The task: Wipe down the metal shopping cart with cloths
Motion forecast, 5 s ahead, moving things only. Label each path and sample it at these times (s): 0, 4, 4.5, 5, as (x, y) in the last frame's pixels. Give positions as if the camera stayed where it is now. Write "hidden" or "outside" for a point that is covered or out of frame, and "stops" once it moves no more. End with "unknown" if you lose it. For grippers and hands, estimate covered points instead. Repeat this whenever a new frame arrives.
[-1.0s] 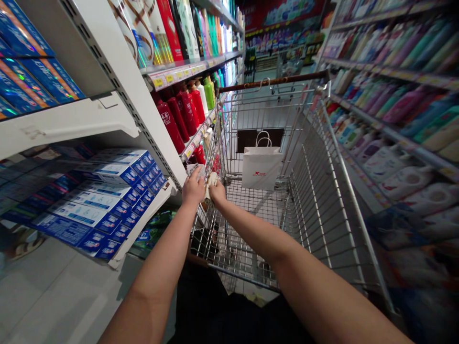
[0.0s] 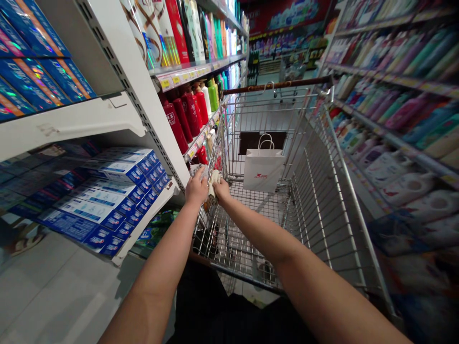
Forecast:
cream cleaning cloth: hidden hidden (217, 195) (216, 179)

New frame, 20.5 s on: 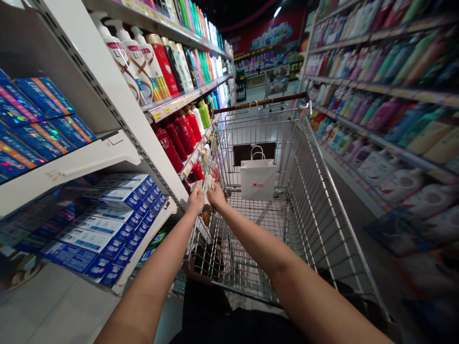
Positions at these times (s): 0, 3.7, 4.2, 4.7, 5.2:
cream cleaning cloth: (209, 184) hidden (212, 198) (222, 199) (233, 220)

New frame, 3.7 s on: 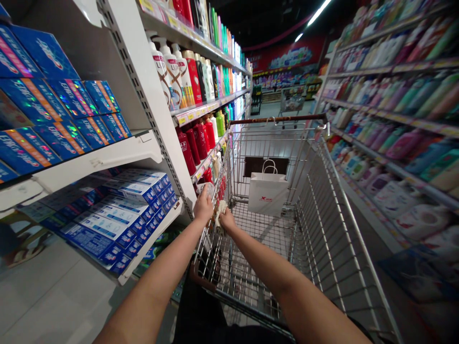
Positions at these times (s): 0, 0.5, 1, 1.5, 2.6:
cream cleaning cloth: hidden (221, 204) (233, 206) (240, 229) (236, 238)

